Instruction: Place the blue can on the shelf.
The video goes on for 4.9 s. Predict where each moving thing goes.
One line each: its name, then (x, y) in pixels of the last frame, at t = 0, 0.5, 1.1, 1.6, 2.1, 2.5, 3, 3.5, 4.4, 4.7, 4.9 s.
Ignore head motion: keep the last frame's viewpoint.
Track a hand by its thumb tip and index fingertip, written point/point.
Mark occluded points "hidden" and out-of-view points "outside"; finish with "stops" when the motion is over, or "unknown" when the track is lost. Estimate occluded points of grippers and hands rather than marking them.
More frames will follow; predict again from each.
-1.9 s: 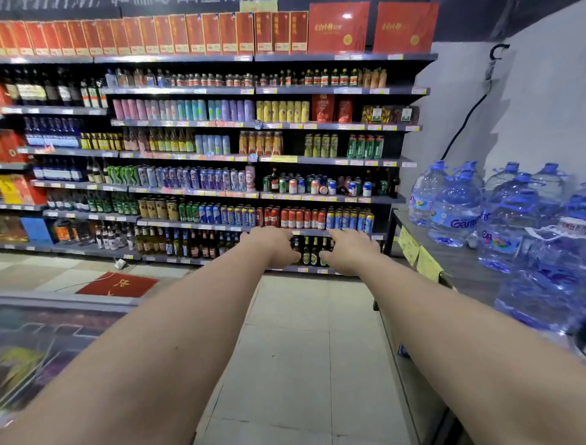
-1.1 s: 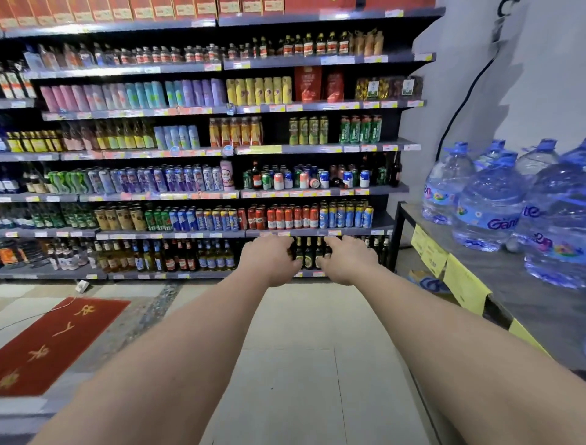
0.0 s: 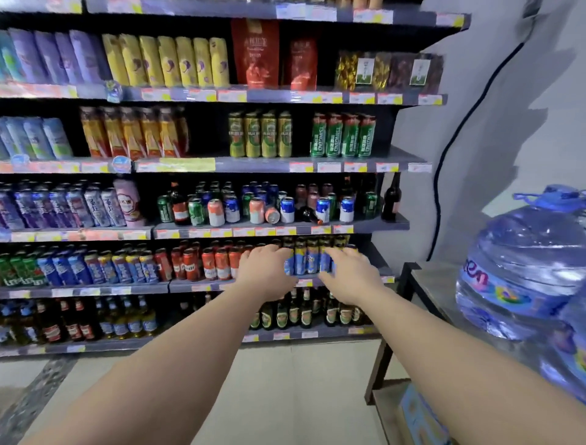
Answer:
blue and white can: (322, 210) (322, 210) (322, 210) (322, 210) (322, 210) (324, 208) (311, 199) (232, 209) stops
blue and white can: (346, 209) (346, 209) (346, 209) (346, 209) (346, 209) (347, 209) (329, 197) (252, 209) stops
left hand: (298, 273)/(291, 246) (310, 221)/(305, 202) (322, 207)/(315, 192) (299, 208)/(292, 196) (314, 206)/(309, 197) (332, 206)/(314, 206) (320, 197)/(307, 191) (241, 205)/(228, 197) stops
right hand: (320, 268)/(327, 246) (331, 214)/(336, 206) (341, 203)/(343, 194) (311, 206)/(312, 198) (329, 203)/(334, 197) (340, 206)/(354, 198) (321, 194)/(330, 188) (243, 202)/(252, 196) (242, 209)/(246, 199) (246, 209)/(249, 196) (249, 207)/(250, 192)

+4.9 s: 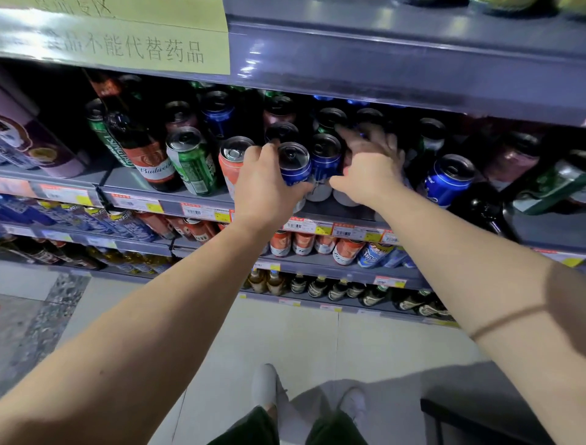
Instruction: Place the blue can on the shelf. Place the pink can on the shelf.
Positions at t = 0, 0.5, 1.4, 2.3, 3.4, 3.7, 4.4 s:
blue and white can: (294, 172) (296, 169) (320, 162) stops
pink and white can: (346, 184) (365, 176) (474, 229) outside outside outside outside
pink and white can: hidden hidden (402, 193) (404, 191) (528, 198) (528, 207) (528, 207)
green can: (552, 184) (552, 184) (552, 184) (552, 184) (552, 184) (552, 184) (573, 179)
left hand: (313, 181)/(279, 149) (316, 181)/(277, 139) (418, 235)/(401, 194) (421, 179)/(410, 170) (580, 210)/(536, 188) outside/(554, 152) outside/(565, 164)
right hand: (330, 178)/(338, 126) (346, 183)/(377, 165) (452, 234)/(493, 206) (576, 208)/outside outside outside outside

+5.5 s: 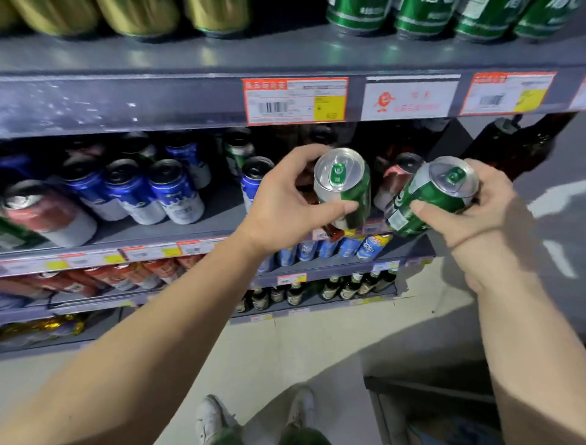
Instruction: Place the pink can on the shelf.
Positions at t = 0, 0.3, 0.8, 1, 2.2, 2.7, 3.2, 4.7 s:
pink and white can: (49, 214) (49, 214) (49, 214) (49, 214) (83, 197) (49, 239) (24, 266) (49, 256)
pink and white can: (84, 150) (84, 150) (84, 150) (84, 150) (84, 150) (84, 150) hidden (96, 157)
green can: (342, 186) (188, 209) (1, 258) outside hidden outside stops
green can: (432, 195) (257, 205) (67, 241) (49, 240) (87, 218) (72, 204) (25, 177) (44, 173)
left hand: (353, 204)/(333, 157) (196, 225)/(169, 178) (10, 263)/outside outside (75, 199)/(36, 157) (37, 265)/(7, 216) (13, 290)/outside (45, 272)/(13, 233)
right hand: (410, 201)/(440, 164) (242, 220)/(265, 169) (61, 257)/(75, 204) (46, 254)/(60, 203) (77, 227)/(100, 188) (55, 216)/(87, 177) (15, 187)/(32, 151) (86, 167)/(96, 137)

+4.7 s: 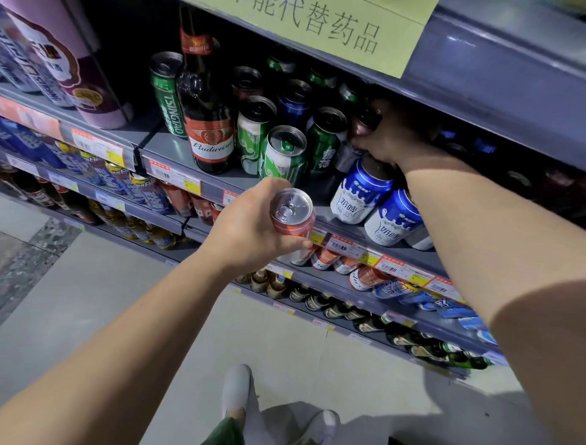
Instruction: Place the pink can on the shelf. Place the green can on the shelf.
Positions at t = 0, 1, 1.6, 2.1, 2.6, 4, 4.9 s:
pink and white can: (292, 217) (301, 201) outside outside outside hidden hidden
pink and white can: (359, 136) (384, 183) outside outside outside outside outside
left hand: (315, 244)/(294, 187) (327, 230)/(311, 165) outside outside outside outside outside
right hand: (352, 143)/(368, 116) (360, 211)/(419, 153) outside outside outside outside outside

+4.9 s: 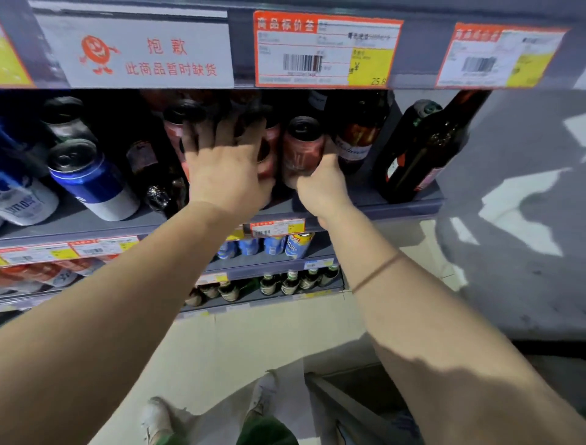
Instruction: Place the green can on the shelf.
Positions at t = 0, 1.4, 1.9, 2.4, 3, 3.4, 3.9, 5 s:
pink and white can: (264, 161) (253, 173) (253, 170) (263, 155) (257, 155) stops
pink and white can: (188, 165) (200, 150) (206, 153) stops
pink and white can: (302, 150) (269, 120) stops
green can: (419, 117) (419, 117) (416, 131) (413, 141) (254, 196) (50, 211) (34, 187) (36, 194)
brown beer bottle with red label: (154, 184) (154, 184) (154, 184) (154, 184) (154, 184) (154, 184) (154, 183) (226, 177)
dark glass beer bottle: (424, 156) (313, 139) stops
left hand: (268, 171)/(258, 115) (242, 200)/(225, 145) (258, 195)/(230, 138) (268, 179)/(239, 137) (235, 232)/(219, 161) (96, 247)/(47, 189) (65, 204)/(6, 179) (188, 229)/(148, 168)
right hand: (289, 175)/(313, 154) (295, 158)/(325, 154) (408, 139)/(449, 130) (395, 141)/(425, 129) (224, 224)/(261, 176) (96, 228)/(154, 178) (154, 213)/(175, 188) (191, 144)/(216, 148)

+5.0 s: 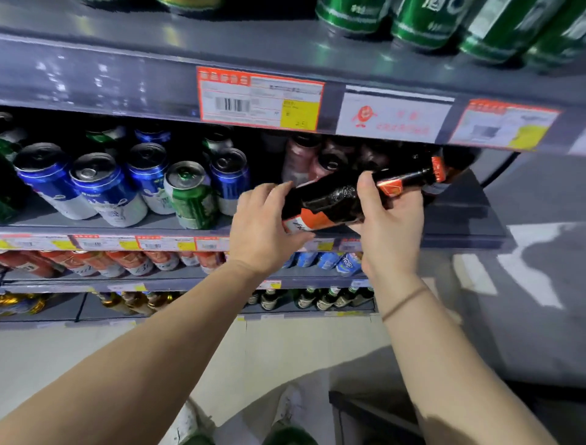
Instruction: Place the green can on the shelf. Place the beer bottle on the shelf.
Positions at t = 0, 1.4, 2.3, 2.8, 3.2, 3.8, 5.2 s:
green can: (191, 195) (191, 195) (191, 195) (194, 189) (191, 193) (186, 197) outside
green can: (218, 140) (218, 140) (218, 140) (218, 142) (221, 162) (225, 192) outside
brown beer bottle with red label: (343, 197) (451, 204) (451, 204) (451, 204) (451, 204) (451, 204) hidden
blue and white can: (231, 180) (231, 180) (244, 185) stops
left hand: (313, 236)/(286, 183) (330, 210)/(314, 191) (162, 201)/(149, 170) (195, 210)/(181, 174) (199, 214)/(176, 180) (199, 216)/(161, 175) outside
right hand: (362, 173)/(372, 177) (350, 212)/(363, 201) (245, 192)/(265, 160) (205, 149)/(225, 139) (218, 182)/(214, 149) (227, 211)/(213, 172) outside

